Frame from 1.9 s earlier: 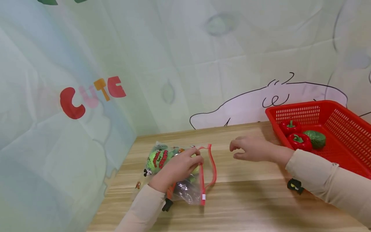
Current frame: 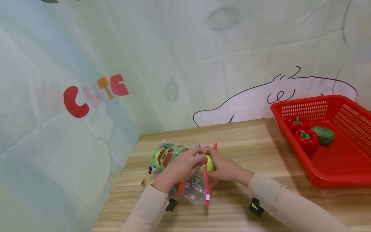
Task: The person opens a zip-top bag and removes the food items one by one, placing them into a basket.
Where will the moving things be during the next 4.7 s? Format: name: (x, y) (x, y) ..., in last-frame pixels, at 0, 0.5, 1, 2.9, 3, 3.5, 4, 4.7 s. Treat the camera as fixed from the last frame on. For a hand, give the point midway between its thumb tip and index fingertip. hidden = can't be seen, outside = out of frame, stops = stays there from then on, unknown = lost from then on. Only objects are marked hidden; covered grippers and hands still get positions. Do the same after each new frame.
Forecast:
yellow-green pear: (209, 164) (224, 160) (237, 160) hidden hidden (322, 152) (324, 163) (325, 165)
right hand: (197, 162) (216, 161) (228, 156) unknown

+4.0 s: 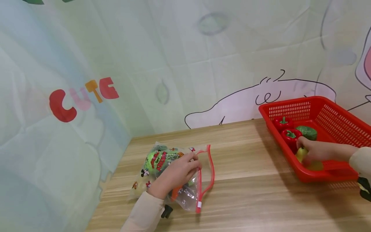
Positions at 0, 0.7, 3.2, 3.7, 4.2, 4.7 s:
orange carrot: (177, 189) (177, 189) (181, 185) (193, 181) (206, 176) (221, 164)
right hand: (288, 155) (292, 154) (177, 170) (188, 178) (199, 176) (215, 164)

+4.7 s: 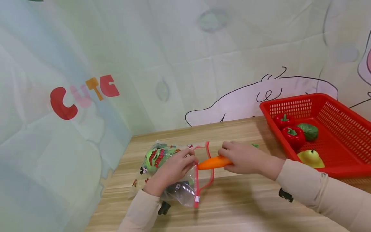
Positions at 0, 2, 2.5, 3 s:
orange carrot: (221, 161) hidden hidden (325, 155)

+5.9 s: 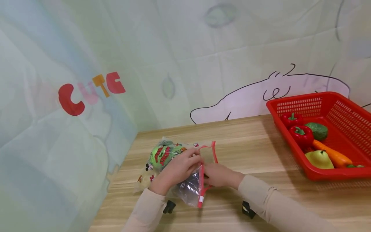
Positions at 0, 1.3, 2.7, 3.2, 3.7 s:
long dark purple eggplant: (192, 181) (246, 149) hidden hidden (342, 151)
right hand: (195, 172) (246, 147) unknown

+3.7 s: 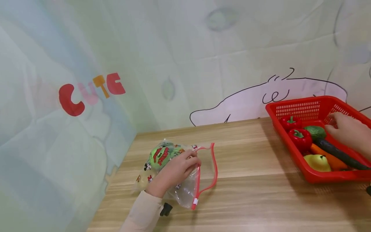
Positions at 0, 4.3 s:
bumpy light green artichoke: (161, 157) (193, 178)
right hand: (313, 124) (182, 174)

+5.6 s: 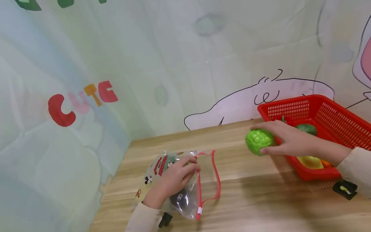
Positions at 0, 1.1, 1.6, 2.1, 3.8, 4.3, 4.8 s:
bumpy light green artichoke: (260, 141) hidden hidden (333, 137) (327, 134) stops
small round green cabbage: (187, 162) (187, 162) (187, 162) (187, 162) hidden hidden (188, 182)

